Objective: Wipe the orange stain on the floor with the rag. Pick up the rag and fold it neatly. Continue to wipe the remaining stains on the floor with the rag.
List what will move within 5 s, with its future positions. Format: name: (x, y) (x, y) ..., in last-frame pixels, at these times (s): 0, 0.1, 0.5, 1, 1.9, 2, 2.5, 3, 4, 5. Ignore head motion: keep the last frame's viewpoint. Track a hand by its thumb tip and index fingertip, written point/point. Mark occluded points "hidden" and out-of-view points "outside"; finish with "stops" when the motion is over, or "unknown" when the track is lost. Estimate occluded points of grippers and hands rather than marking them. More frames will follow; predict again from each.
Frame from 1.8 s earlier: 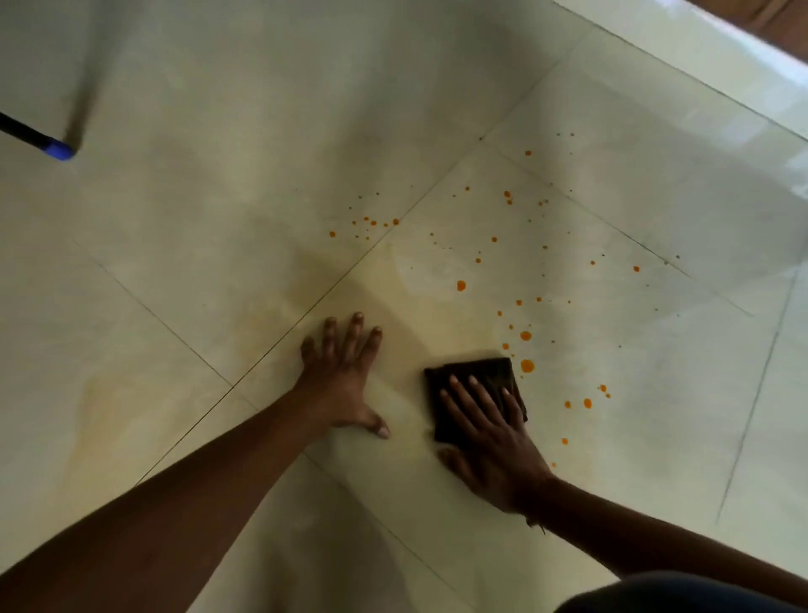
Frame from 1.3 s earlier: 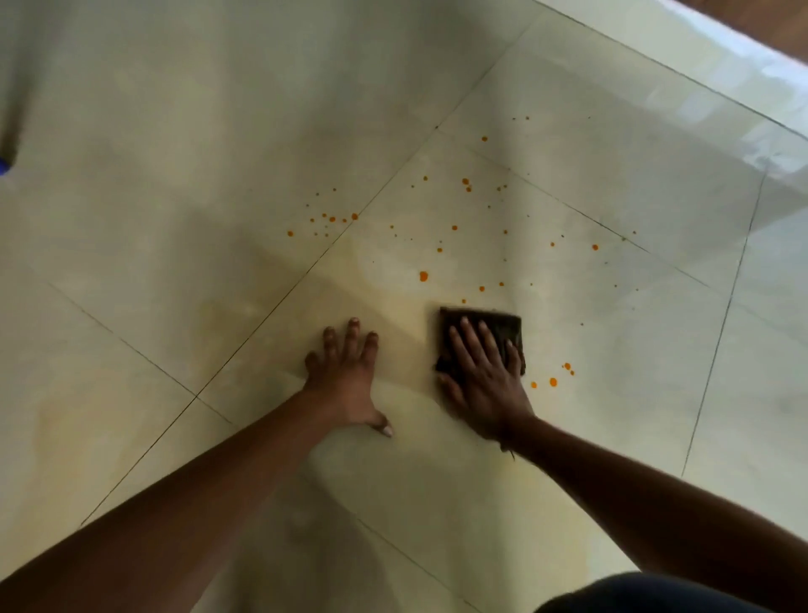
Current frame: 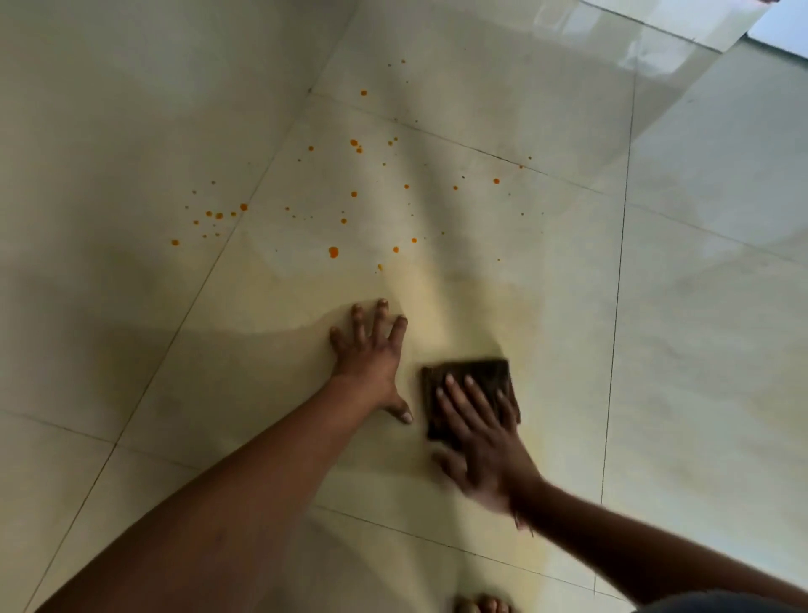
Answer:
dark brown plaid rag: (470, 399) (473, 422) (462, 410) hidden hidden hidden hidden hidden hidden (519, 177)
left hand: (411, 420)/(397, 314) (411, 420)/(398, 314) (402, 409)/(382, 344) unknown
right hand: (436, 446)/(442, 389) (450, 474)/(444, 418) (458, 443)/(441, 414) unknown

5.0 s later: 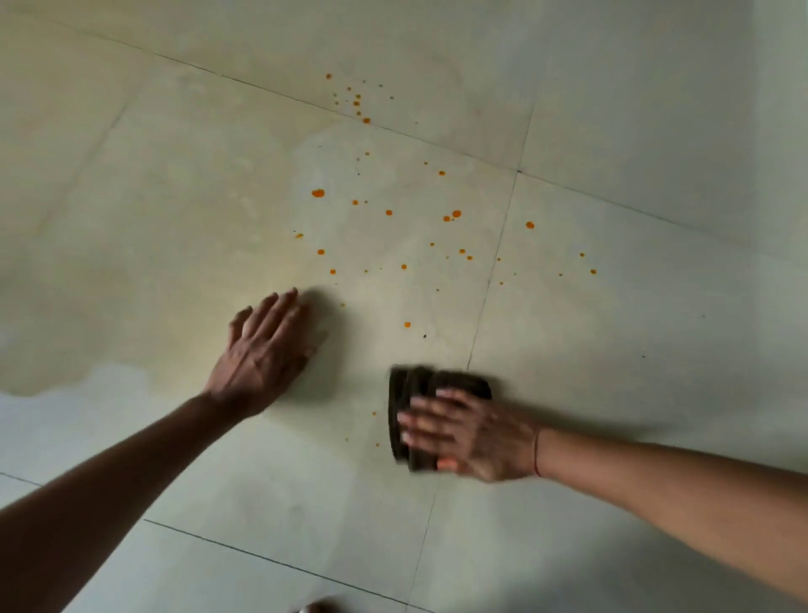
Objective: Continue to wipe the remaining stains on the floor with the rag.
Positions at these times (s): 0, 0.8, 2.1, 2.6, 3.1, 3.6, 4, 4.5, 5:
dark brown plaid rag: (436, 417) (379, 323) (375, 225) (349, 192) (450, 247) (521, 281) (584, 284) (594, 268) (645, 361)
left hand: (312, 347)/(295, 311) (247, 311)/(234, 269) (259, 241)/(235, 218) (247, 239)/(235, 215) (380, 235)/(369, 202) (409, 240)/(399, 207) (482, 271)/(488, 237) (483, 271)/(481, 242) (558, 300)/(557, 267)
right hand: (437, 457)/(408, 428) (356, 366)/(339, 329) (340, 249)/(342, 217) (316, 215)/(318, 180) (420, 273)/(426, 235) (486, 306)/(493, 268) (547, 287)/(563, 260) (556, 273)/(574, 245) (601, 363)/(618, 338)

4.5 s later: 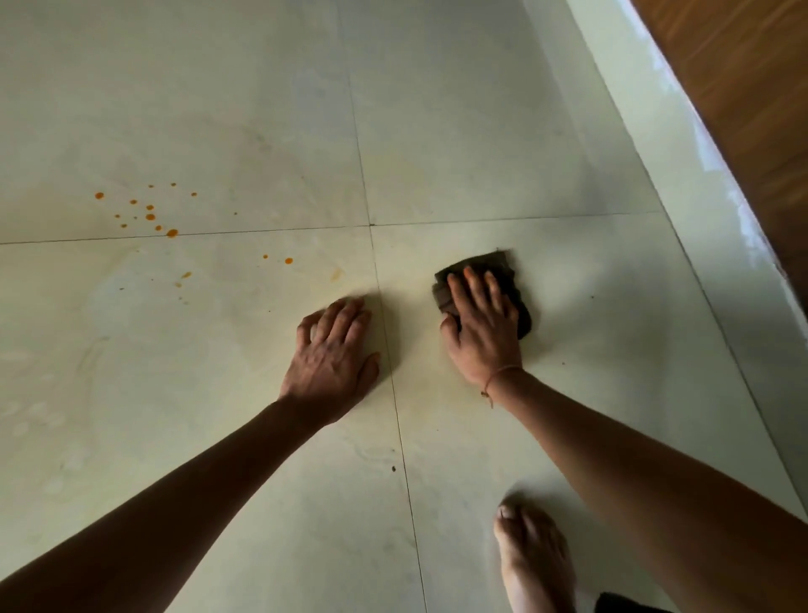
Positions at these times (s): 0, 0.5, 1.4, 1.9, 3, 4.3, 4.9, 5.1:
dark brown plaid rag: (481, 297) (564, 370) (380, 296) (304, 197) (196, 303) (162, 203) (86, 190) (169, 176)
left hand: (375, 355)/(361, 317) (462, 348)/(447, 309) (285, 396)/(226, 316) (278, 419)/(221, 315) (171, 376)/(42, 311) (166, 355)/(46, 280) stops
right hand: (449, 317)/(453, 279) (528, 392)/(532, 353) (381, 340)/(349, 309) (303, 243)/(270, 212) (217, 338)/(168, 337) (151, 249)/(120, 217) (80, 239)/(46, 212) (164, 216)/(137, 195)

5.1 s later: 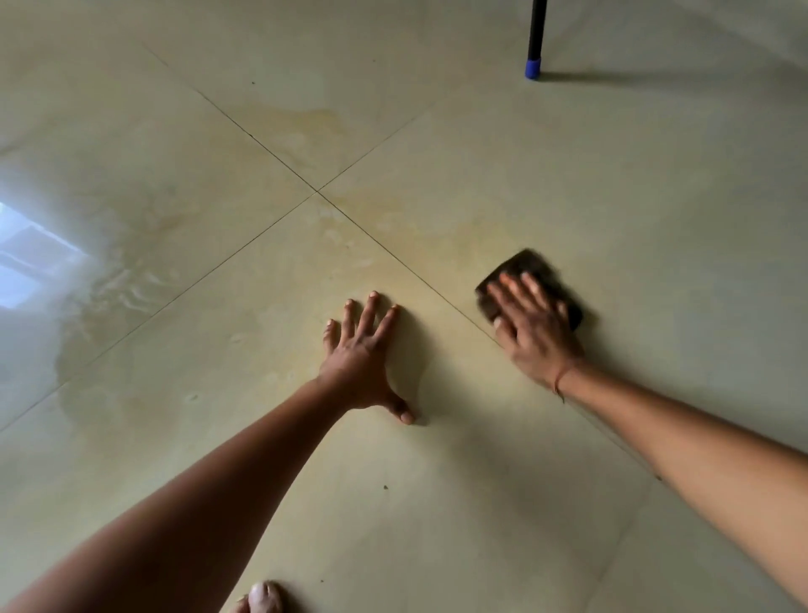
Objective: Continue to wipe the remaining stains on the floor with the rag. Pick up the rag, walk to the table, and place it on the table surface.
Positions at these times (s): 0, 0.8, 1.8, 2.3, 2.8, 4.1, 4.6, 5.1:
dark brown plaid rag: (528, 296) (397, 472) (389, 304) (337, 579) hidden hidden hidden hidden
left hand: (412, 420)/(393, 304) (284, 425)/(267, 373) (274, 343)/(263, 309) (294, 470)/(305, 471) unknown
right hand: (497, 321)/(491, 286) (394, 533)/(360, 495) (362, 347)/(356, 309) (339, 531)/(318, 525) unknown

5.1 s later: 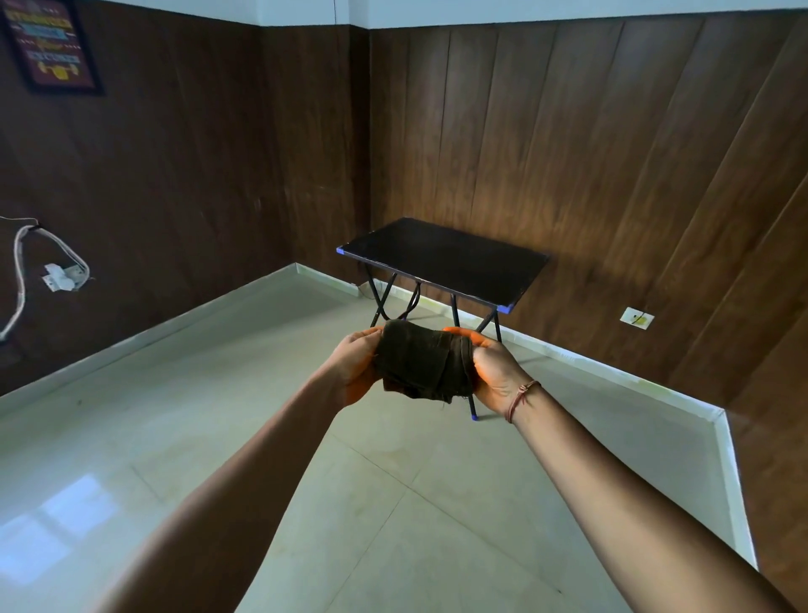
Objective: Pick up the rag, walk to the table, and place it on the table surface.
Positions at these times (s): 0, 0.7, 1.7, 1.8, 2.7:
dark brown plaid rag: (425, 361) (417, 311) (454, 270) (461, 274) (489, 290)
left hand: (391, 332)/(403, 335) (396, 298)/(405, 287) (442, 264)/(440, 261) (450, 266)/(448, 260) (474, 292)/(480, 290)
right hand: (459, 352)/(441, 334) (440, 307)/(437, 294) (456, 269)/(458, 269) (463, 274)/(467, 274) (489, 295)/(499, 296)

